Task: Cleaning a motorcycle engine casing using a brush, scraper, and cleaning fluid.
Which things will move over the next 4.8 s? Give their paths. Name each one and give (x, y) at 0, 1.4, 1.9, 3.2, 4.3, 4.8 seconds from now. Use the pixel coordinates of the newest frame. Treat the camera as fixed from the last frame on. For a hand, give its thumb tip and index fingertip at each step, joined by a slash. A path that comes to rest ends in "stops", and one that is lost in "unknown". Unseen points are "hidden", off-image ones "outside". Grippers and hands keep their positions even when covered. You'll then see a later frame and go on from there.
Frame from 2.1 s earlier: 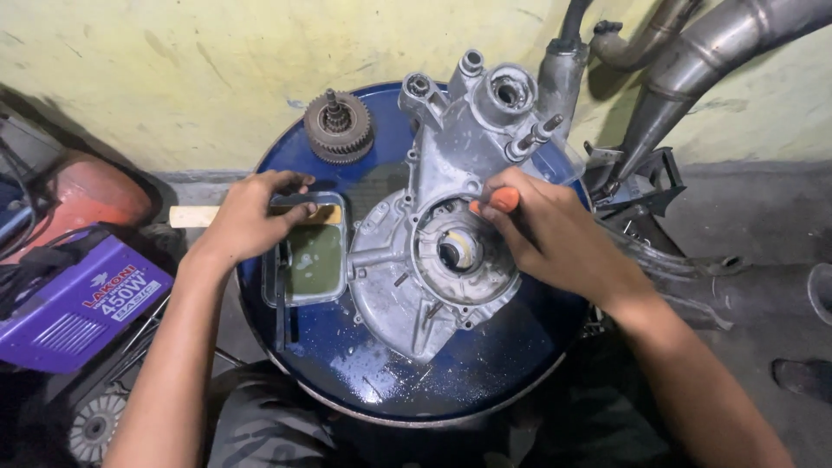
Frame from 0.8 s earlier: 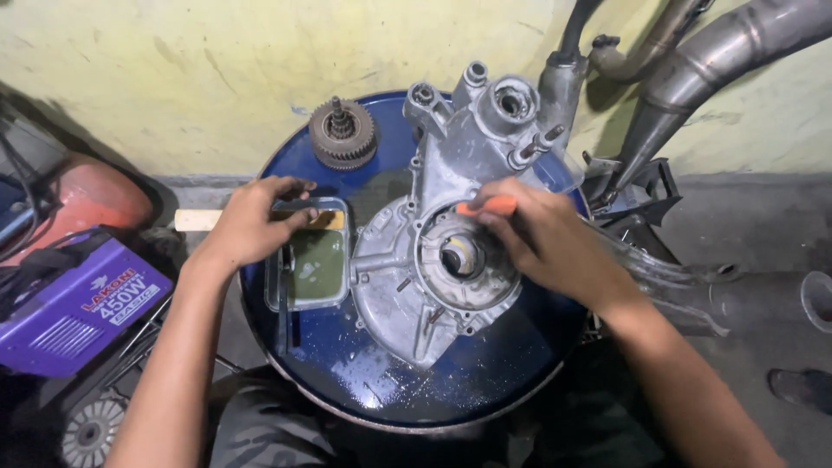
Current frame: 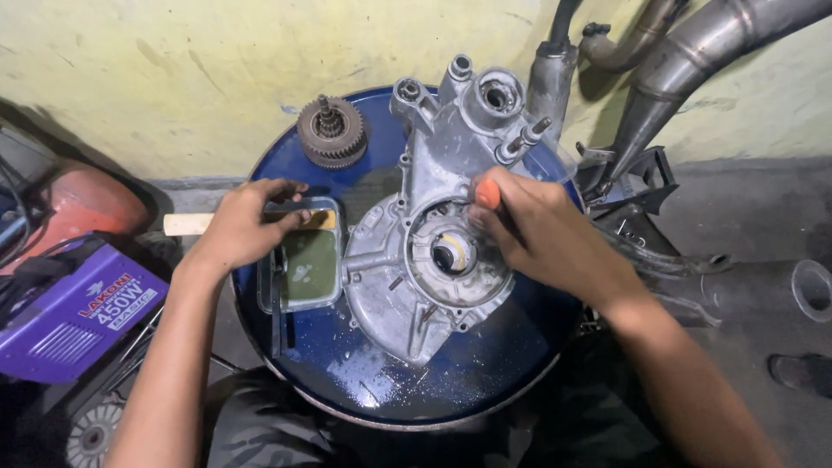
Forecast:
orange-handled paintbrush: (484, 199) (476, 215) (471, 213) (475, 229) (467, 242) (469, 239)
right hand: (470, 210)/(486, 217) (466, 219)/(472, 227) (459, 226)/(470, 227) (461, 230)/(464, 243) (443, 240)/(466, 253) (456, 248)/(464, 248)

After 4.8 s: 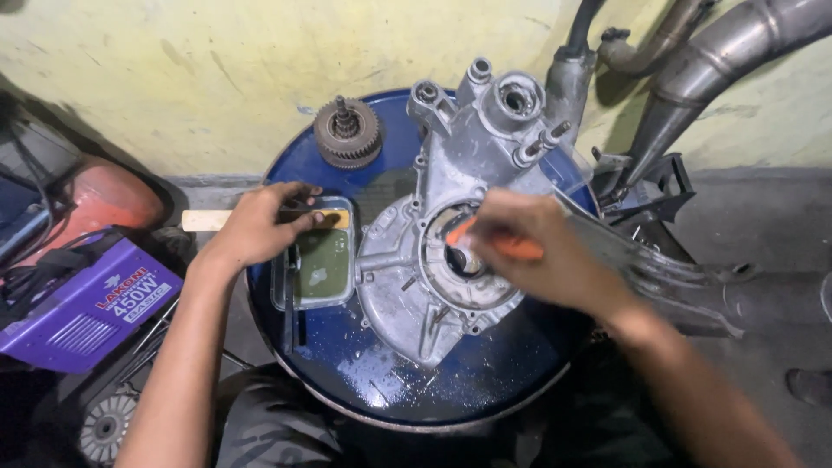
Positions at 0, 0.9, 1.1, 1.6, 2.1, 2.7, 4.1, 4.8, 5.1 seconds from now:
orange-handled paintbrush: (484, 239) (482, 256) (497, 243) (496, 257) (490, 257) (527, 279) (507, 249) (518, 217) (494, 253)
left hand: (320, 218)/(316, 196) (320, 221)/(320, 200) (317, 222)/(317, 202) (318, 220)/(316, 199) (320, 217)/(318, 197) (311, 221)/(311, 195) (325, 218)/(327, 195) (332, 216)/(330, 194) (335, 215)/(334, 195)
right hand: (470, 249)/(478, 249) (463, 259)/(477, 276) (473, 230)/(490, 250) (464, 255)/(495, 276) (470, 261)/(468, 252) (518, 299)/(514, 304) (475, 231)/(497, 271) (544, 151)/(534, 220) (499, 229)/(483, 278)

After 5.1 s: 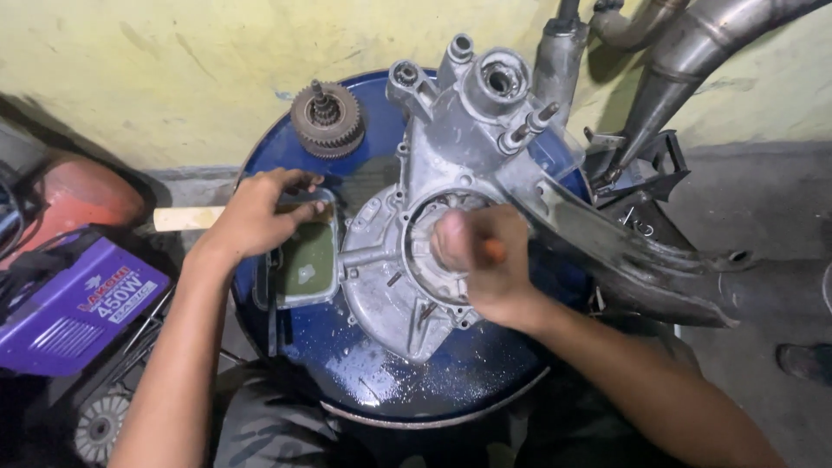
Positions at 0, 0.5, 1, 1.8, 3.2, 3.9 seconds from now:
orange-handled paintbrush: (481, 248) (481, 220) (465, 217) (461, 231) (458, 249) (468, 244)
left hand: (319, 208)/(318, 187) (316, 209)/(315, 189) (355, 207)/(353, 184) (413, 303)/(409, 210) (372, 243)/(365, 205) (362, 241)/(359, 212)
right hand: (485, 224)/(471, 274) (491, 146)/(490, 215) (457, 185)/(459, 186) (457, 233)/(454, 225) (450, 257)/(447, 251) (466, 254)/(462, 241)

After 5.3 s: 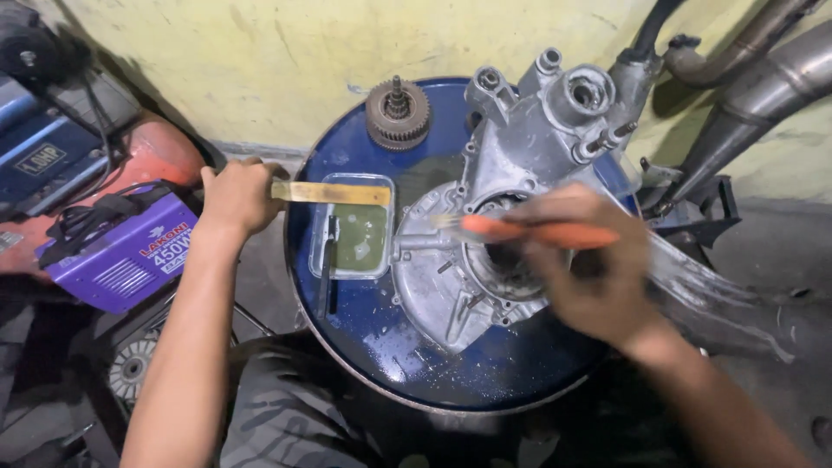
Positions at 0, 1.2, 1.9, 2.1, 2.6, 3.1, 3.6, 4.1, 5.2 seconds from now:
orange-handled paintbrush: (520, 230) (353, 262) stops
wooden-handled wire brush: (299, 191) (366, 229) (563, 281) (564, 272) (573, 266) (566, 257) (574, 261) (560, 254) (520, 248)
left hand: (285, 200)/(281, 178) (351, 214)/(347, 219) (423, 203)/(412, 194) (428, 208)/(411, 205) (437, 249)/(434, 228) (493, 288)/(466, 211) (498, 317)/(467, 213) (504, 311)/(470, 211) (501, 307)/(469, 213)
right hand: (527, 241)/(517, 216) (359, 229)/(346, 197) (563, 304)/(574, 291) (581, 313)/(578, 293) (578, 302)/(574, 272) (555, 295)/(544, 262) (596, 300)/(563, 257) (561, 303)/(541, 254) (521, 285)/(509, 235)

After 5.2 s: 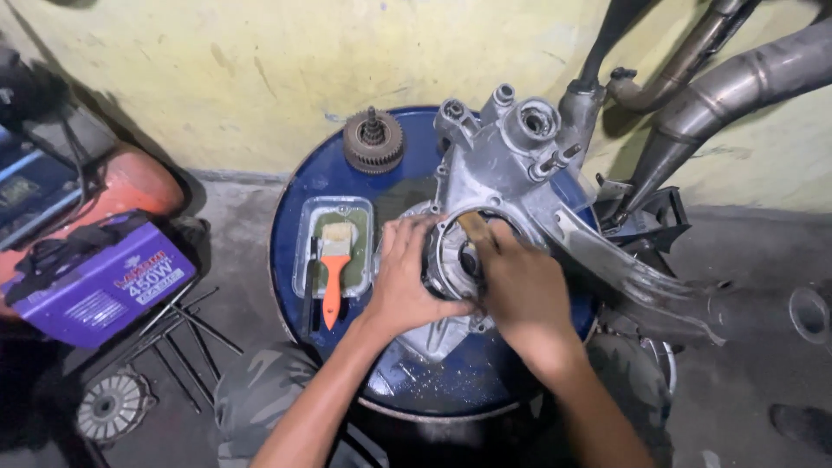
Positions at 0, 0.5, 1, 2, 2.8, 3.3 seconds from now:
wooden-handled wire brush: (487, 254) (465, 263) (461, 268) (503, 250) (527, 250) (532, 260)
left hand: (476, 310)/(441, 225) (473, 295)/(445, 216) (460, 284)/(442, 222) (466, 308)/(441, 222) (472, 316)/(441, 219) (473, 312)/(442, 221)
right hand: (492, 289)/(478, 244) (480, 289)/(468, 242) (440, 318)/(443, 320) (502, 288)/(490, 238) (533, 297)/(516, 260) (557, 321)/(525, 258)

